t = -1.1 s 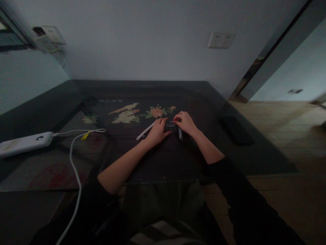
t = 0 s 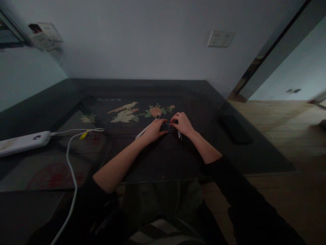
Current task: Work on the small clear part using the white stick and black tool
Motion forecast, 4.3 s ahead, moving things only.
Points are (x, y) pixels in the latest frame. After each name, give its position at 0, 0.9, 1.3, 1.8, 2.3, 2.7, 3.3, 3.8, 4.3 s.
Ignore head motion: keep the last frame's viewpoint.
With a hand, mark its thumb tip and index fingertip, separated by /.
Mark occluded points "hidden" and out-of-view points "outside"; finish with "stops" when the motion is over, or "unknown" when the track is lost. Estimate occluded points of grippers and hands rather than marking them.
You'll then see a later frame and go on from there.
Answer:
small dark razor cartridge: hidden hidden hidden hidden hidden (166, 123) (168, 121) (169, 116) (169, 116)
left hand: (167, 132)/(168, 122) (167, 126)/(168, 125) (167, 127)/(167, 126) (168, 128)/(167, 127) (168, 126)/(168, 126) (167, 122)/(166, 122) (169, 121)/(168, 122) (165, 113)/(168, 118) (165, 113)/(167, 118)
right hand: (169, 124)/(170, 124) (170, 130)/(168, 124) (169, 132)/(169, 125) (169, 132)/(169, 126) (169, 132)/(169, 126) (168, 129)/(167, 121) (168, 123)/(169, 122) (170, 116)/(170, 117) (169, 116)/(168, 116)

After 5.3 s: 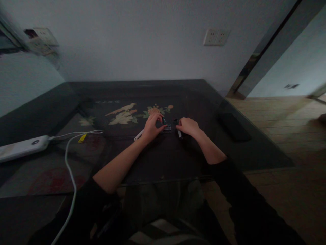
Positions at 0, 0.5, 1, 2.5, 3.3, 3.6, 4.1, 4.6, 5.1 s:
black and silver razor handle: (179, 131) (177, 120) (171, 113) stops
small dark razor cartridge: (164, 120) (162, 117) (161, 112) (160, 112) (160, 112) (160, 112) stops
left hand: (166, 125)/(161, 124) (164, 122)/(160, 121) (161, 117)/(155, 115) stops
right hand: (177, 127)/(179, 127) (172, 115)/(172, 113) (169, 115)/(168, 116) (167, 117)/(165, 118) (166, 117)/(164, 118) stops

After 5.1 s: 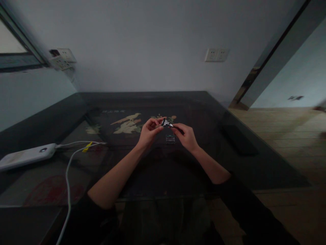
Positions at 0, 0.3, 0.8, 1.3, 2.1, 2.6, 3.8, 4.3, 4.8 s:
left hand: (164, 128)/(158, 125) (164, 128)/(158, 126) (164, 128)/(158, 125) (164, 128)/(158, 126) (165, 130)/(157, 128) (166, 130)/(158, 127) (166, 132)/(165, 123) stops

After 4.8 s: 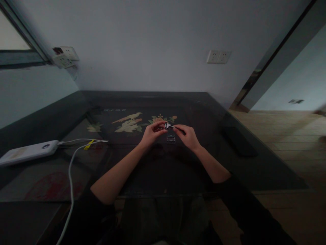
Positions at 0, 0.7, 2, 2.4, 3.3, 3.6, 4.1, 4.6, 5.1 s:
black and silver razor handle: (175, 127) (175, 128) (185, 121) (190, 132) (191, 138) stops
left hand: (168, 132)/(167, 123) (168, 132)/(167, 124) (168, 133)/(169, 127) (169, 140)/(174, 136) (172, 143)/(173, 135) stops
right hand: (173, 129)/(170, 127) (173, 130)/(171, 129) (183, 122)/(183, 122) (190, 129)/(190, 128) (189, 134)/(190, 131) stops

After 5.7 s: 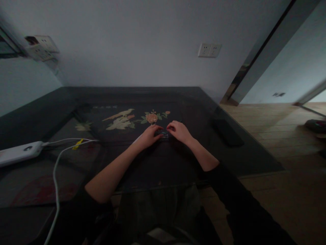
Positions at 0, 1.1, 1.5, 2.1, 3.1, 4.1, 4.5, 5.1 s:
left hand: (162, 135)/(164, 131) (160, 135)/(162, 134) (160, 134)/(162, 133) (161, 129)/(162, 130) (162, 125)/(163, 127) (161, 131)/(162, 132) (161, 132)/(162, 133) (160, 134)/(162, 132)

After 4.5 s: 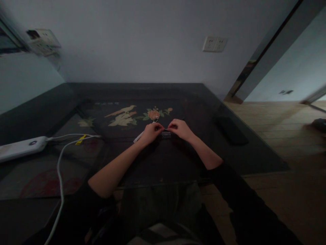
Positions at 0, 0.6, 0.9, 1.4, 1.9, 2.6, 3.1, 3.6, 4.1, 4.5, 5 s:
small clear plastic case: (166, 134) (166, 134) (166, 134) (166, 134) (166, 134) (166, 134) (167, 132) (174, 124) (194, 123) (194, 124) hidden
white stick: (139, 137) (139, 137) (139, 137) (139, 137) (139, 137) (139, 137) (139, 137) (147, 129) (155, 121) (152, 125) (149, 127)
left hand: (164, 129)/(164, 130) (162, 131)/(164, 129) (162, 131)/(164, 130) (163, 132)/(164, 130) (163, 132)/(164, 130) (163, 133)/(164, 131) (160, 129)/(163, 128) (157, 126)/(159, 125) (153, 123)/(154, 123) (150, 124)/(150, 122) (150, 128)/(147, 129)
right hand: (167, 129)/(168, 130) (166, 131)/(168, 132) (166, 132)/(167, 133) (167, 132)/(167, 129) (166, 132)/(168, 131) (166, 133)/(168, 131) (163, 140)/(164, 130) (170, 130)/(170, 123) (192, 128)/(192, 122) (193, 130)/(191, 123) (184, 129)/(185, 127)

